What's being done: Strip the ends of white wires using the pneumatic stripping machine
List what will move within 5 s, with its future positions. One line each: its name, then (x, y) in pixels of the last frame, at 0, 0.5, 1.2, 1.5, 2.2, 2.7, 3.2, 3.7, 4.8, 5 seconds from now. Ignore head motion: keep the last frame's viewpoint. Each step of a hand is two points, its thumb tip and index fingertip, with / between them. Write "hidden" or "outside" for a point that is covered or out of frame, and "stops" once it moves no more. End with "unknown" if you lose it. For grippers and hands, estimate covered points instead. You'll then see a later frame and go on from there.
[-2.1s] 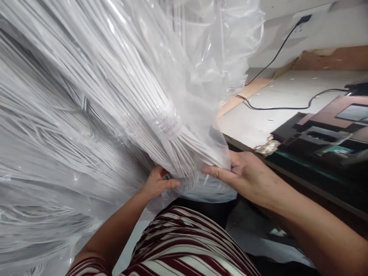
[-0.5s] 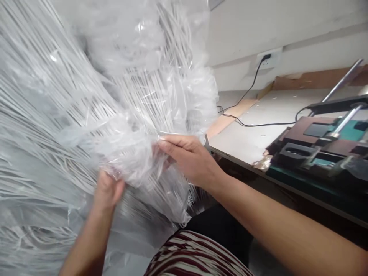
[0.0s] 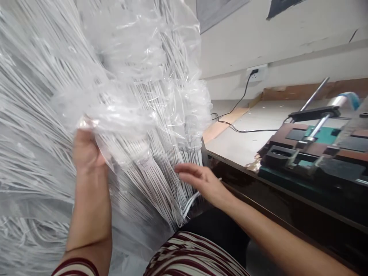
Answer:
clear plastic bag: (118, 111) (108, 109) (196, 100) stops
bundle of white wires: (156, 186) (159, 175) (205, 155) (181, 167) (198, 171) (208, 173) (200, 172) (204, 206) (235, 170) (236, 167)
left hand: (90, 115)/(97, 114) (94, 140)/(69, 129) (234, 170)/(232, 154) (199, 171)/(198, 159) unknown
right hand: (180, 173)/(174, 166) (147, 166)/(146, 158) (221, 192)/(223, 178) (256, 206)/(256, 199) unknown

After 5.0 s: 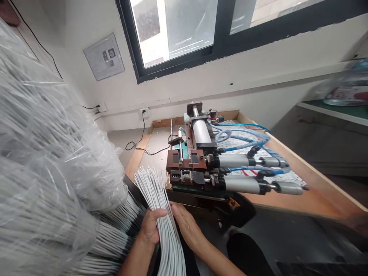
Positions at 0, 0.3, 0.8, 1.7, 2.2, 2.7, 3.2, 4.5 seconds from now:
bundle of white wires: (160, 211) (158, 206) (158, 192) (159, 192) (158, 190) (161, 190) (159, 191) (163, 187)
bunch of stripped white wires: hidden (179, 202) (186, 187) (200, 189) (202, 188) (202, 189) (208, 192) (199, 183)
left hand: (167, 211)/(169, 206) (173, 217)/(170, 207) (171, 203)/(168, 198) (176, 202)/(171, 198) (174, 200)/(168, 196) (178, 201)/(174, 196) (173, 199)/(171, 198) (184, 196)/(181, 194)
right hand: (172, 206)/(165, 203) (177, 205)/(172, 210) (186, 191)/(181, 197) (182, 191)/(180, 198) (185, 186)/(183, 194) (185, 190)/(184, 196) (192, 192)/(187, 197) (180, 193)/(181, 196)

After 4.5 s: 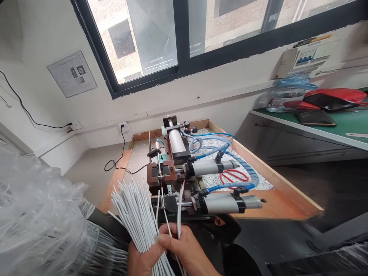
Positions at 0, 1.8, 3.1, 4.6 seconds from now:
bunch of stripped white wires: (179, 216) (185, 227) (183, 223) (179, 220)
left hand: (164, 238)/(161, 232) (162, 245)/(158, 236) (157, 246)/(153, 238) (160, 246)/(154, 229)
right hand: (159, 236)/(161, 238) (163, 237)/(162, 241) (164, 226)/(164, 236) (159, 225)/(160, 234)

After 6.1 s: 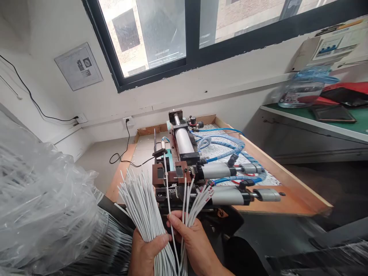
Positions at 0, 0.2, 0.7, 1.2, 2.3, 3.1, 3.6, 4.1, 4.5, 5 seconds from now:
bundle of white wires: (147, 218) (146, 218) (147, 218) (147, 220) (143, 216) (140, 213) (140, 212) (139, 205) (143, 212) (139, 210)
bunch of stripped white wires: (190, 211) (193, 209) (190, 210) (191, 212) (193, 212) (195, 209) (182, 214) (194, 201) (188, 203) (194, 202)
left hand: (166, 236)/(162, 221) (164, 232)/(159, 223) (167, 236)/(161, 219) (167, 235)/(160, 220) (164, 231)/(158, 221) (159, 227)/(154, 220) (159, 224)/(155, 217) (159, 217)/(156, 212) (165, 224)/(161, 212) (159, 219)/(154, 215)
right hand: (170, 214)/(170, 222) (172, 210)/(173, 221) (168, 214)/(168, 221) (171, 216)/(171, 224) (171, 214)/(171, 219) (172, 211)/(174, 223) (166, 231)/(166, 231) (173, 207)/(175, 220) (170, 211)/(168, 216) (173, 202)/(172, 213)

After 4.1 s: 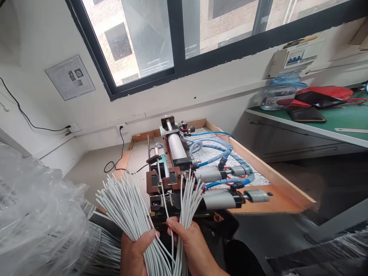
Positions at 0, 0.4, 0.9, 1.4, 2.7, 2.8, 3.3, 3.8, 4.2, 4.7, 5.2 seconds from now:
bundle of white wires: (132, 217) (137, 225) (132, 223) (134, 220) (139, 234) (139, 235) (139, 234) (136, 225) (139, 226) (135, 224) (140, 234)
bunch of stripped white wires: (187, 209) (181, 211) (187, 210) (184, 208) (188, 223) (191, 224) (176, 221) (186, 211) (180, 218) (183, 211) (188, 228)
left hand: (153, 229)/(150, 224) (159, 237)/(155, 223) (153, 231)/(148, 227) (156, 230)/(151, 226) (161, 250)/(158, 242) (158, 250)/(155, 244) (161, 249)/(157, 233) (156, 237)/(151, 228) (160, 239)/(156, 226) (158, 235)/(153, 228) (158, 245)/(154, 239)
right hand: (167, 217)/(169, 230) (164, 222)/(162, 227) (167, 211)/(167, 223) (163, 209)/(164, 217) (166, 229)/(167, 235) (168, 228)/(169, 237) (161, 235)/(162, 238) (167, 217)/(169, 227) (161, 226)/(163, 228) (164, 216)/(166, 227) (166, 236)/(169, 244)

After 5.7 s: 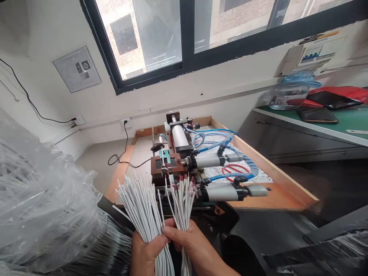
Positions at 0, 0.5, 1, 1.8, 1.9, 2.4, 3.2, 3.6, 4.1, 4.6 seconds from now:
bundle of white wires: (146, 220) (141, 207) (146, 211) (144, 216) (142, 214) (140, 210) (139, 207) (141, 206) (138, 205) (146, 210)
bunch of stripped white wires: (182, 212) (190, 198) (184, 201) (188, 212) (191, 211) (186, 200) (187, 197) (189, 201) (188, 197) (189, 204)
left hand: (168, 233)/(165, 222) (160, 216)/(157, 211) (167, 223)/(164, 214) (167, 229)/(162, 215) (164, 226)/(161, 217) (164, 220)/(160, 212) (161, 217)/(157, 206) (164, 216)/(160, 207) (159, 213)/(155, 207) (167, 220)/(163, 210)
right hand: (167, 227)/(166, 227) (170, 201)/(171, 208) (168, 206)/(167, 208) (169, 219)/(169, 221) (171, 215)/(171, 220) (169, 209)/(167, 213) (168, 205)/(169, 211) (170, 206)/(169, 209) (169, 202)/(171, 211) (171, 209)/(170, 214)

